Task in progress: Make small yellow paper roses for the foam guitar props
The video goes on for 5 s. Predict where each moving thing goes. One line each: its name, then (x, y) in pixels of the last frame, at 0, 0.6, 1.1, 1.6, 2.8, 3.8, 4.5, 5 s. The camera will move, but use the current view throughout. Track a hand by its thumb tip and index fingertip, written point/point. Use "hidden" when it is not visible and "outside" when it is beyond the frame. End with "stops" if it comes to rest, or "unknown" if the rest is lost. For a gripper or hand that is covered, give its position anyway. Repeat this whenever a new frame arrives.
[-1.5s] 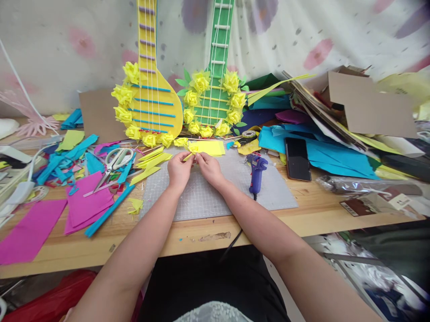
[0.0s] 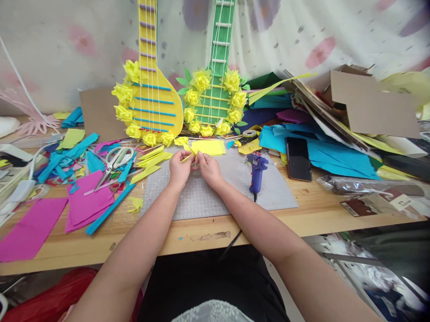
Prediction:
small yellow paper rose: (192, 151) (190, 152) (190, 152) (191, 151) (186, 146) (193, 149) (194, 148) (185, 144)
thin wooden stick: hidden (190, 155) (190, 157) hidden (191, 158) (208, 147) (211, 147) (195, 148)
left hand: (195, 155)/(191, 154) (191, 151)/(188, 156) (189, 151)/(187, 156) (194, 152)/(190, 155) (186, 153)/(183, 152) (180, 151)/(175, 149) (186, 155)/(184, 153) (183, 152)/(182, 154)
right hand: (199, 151)/(196, 164) (192, 158)/(193, 163) (191, 159)/(192, 164) (193, 158)/(194, 163) (191, 163)/(196, 168) (207, 144)/(202, 150) (210, 143)/(204, 150) (198, 154)/(193, 158)

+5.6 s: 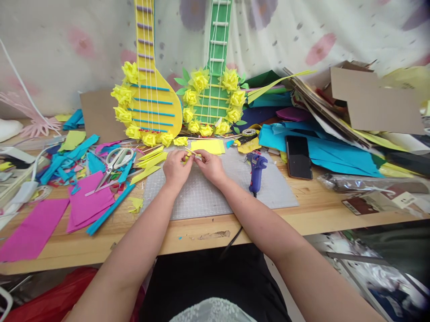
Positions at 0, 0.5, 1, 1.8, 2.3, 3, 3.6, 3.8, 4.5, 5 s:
small yellow paper rose: (189, 155) (187, 156) (188, 154) (197, 148) (196, 146) (190, 146) stops
thin wooden stick: (197, 156) (198, 152) (199, 152) (204, 144) (195, 151) (186, 157) (191, 155) (192, 153) (192, 156) (195, 159)
left hand: (192, 155)/(188, 161) (193, 156)/(190, 152) (190, 156)/(191, 151) (194, 151)/(202, 161) (192, 153)/(195, 153) (189, 153)/(186, 152) (191, 158)/(190, 149) (190, 155)/(189, 147) (188, 153)/(183, 150) (185, 152)/(176, 155)
right hand: (195, 158)/(193, 153) (197, 155)/(193, 154) (196, 155)/(193, 155) (205, 153)/(203, 153) (199, 154)/(195, 155) (191, 160)/(192, 162) (196, 154)/(197, 160) (197, 152)/(197, 161) (192, 154)/(194, 167) (199, 145)/(201, 151)

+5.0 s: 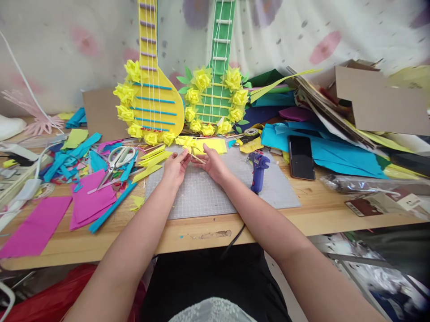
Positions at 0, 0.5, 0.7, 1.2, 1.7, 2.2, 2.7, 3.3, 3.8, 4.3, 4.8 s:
small yellow paper rose: (192, 146) (195, 144) (194, 145) (199, 148) (200, 148) (202, 149) (200, 149) (192, 147) stops
left hand: (187, 151)/(178, 154) (190, 151)/(179, 154) (191, 151)/(178, 154) (193, 152)/(181, 153) (195, 153)/(184, 152) (194, 154)/(183, 152) (193, 154)/(181, 153) (186, 152)/(174, 155) (186, 151)/(175, 155) (189, 153)/(182, 153) (190, 152)/(178, 155)
right hand: (202, 144)/(203, 150) (198, 156)/(203, 146) (198, 156)/(203, 145) (196, 158)/(202, 144) (196, 158)/(204, 146) (196, 158)/(205, 149) (197, 159)/(205, 150) (195, 157)/(203, 151) (196, 156)/(199, 160) (199, 154)/(202, 160) (199, 153)/(200, 163)

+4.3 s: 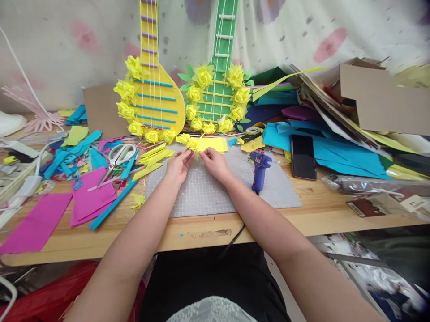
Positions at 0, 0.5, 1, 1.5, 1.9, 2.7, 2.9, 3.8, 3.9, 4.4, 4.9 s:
left hand: (190, 152)/(182, 152) (190, 150)/(178, 153) (187, 151)/(173, 153) (186, 151)/(174, 152) (184, 152)/(171, 152) (184, 150)/(173, 151) stops
right hand: (200, 152)/(202, 158) (199, 152)/(200, 161) (196, 156)/(196, 158) (196, 156)/(198, 159) (194, 157)/(196, 160) (195, 155)/(195, 157) (196, 155)/(195, 155) (196, 154)/(192, 155) (196, 154)/(193, 156) (194, 156)/(194, 158) (194, 157)/(197, 159)

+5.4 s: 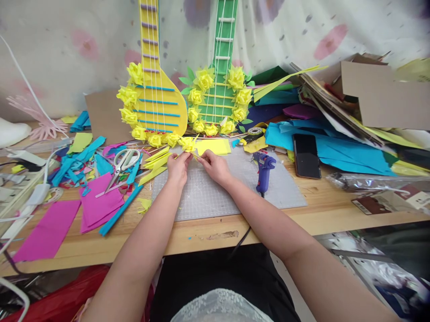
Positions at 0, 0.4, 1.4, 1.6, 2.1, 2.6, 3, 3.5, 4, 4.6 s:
small yellow paper rose: (189, 146) (189, 145) (203, 149) (204, 146) (204, 149) (203, 147) (200, 148) stops
thin wooden stick: (197, 157) (197, 156) (212, 143) (216, 141) (212, 140) (210, 142) (207, 144) stops
left hand: (189, 153)/(176, 154) (188, 152)/(177, 154) (196, 155)/(194, 153) (202, 157)/(207, 157) (200, 158)/(203, 156) (196, 155)/(198, 154) (198, 157)/(196, 155) (194, 154)/(187, 154) (197, 159)/(192, 153) (199, 160)/(197, 155)
right hand: (198, 158)/(201, 160) (199, 160)/(201, 159) (210, 149)/(217, 152) (213, 147)/(219, 150) (211, 150)/(219, 152) (210, 151)/(218, 152) (207, 153)/(215, 154) stops

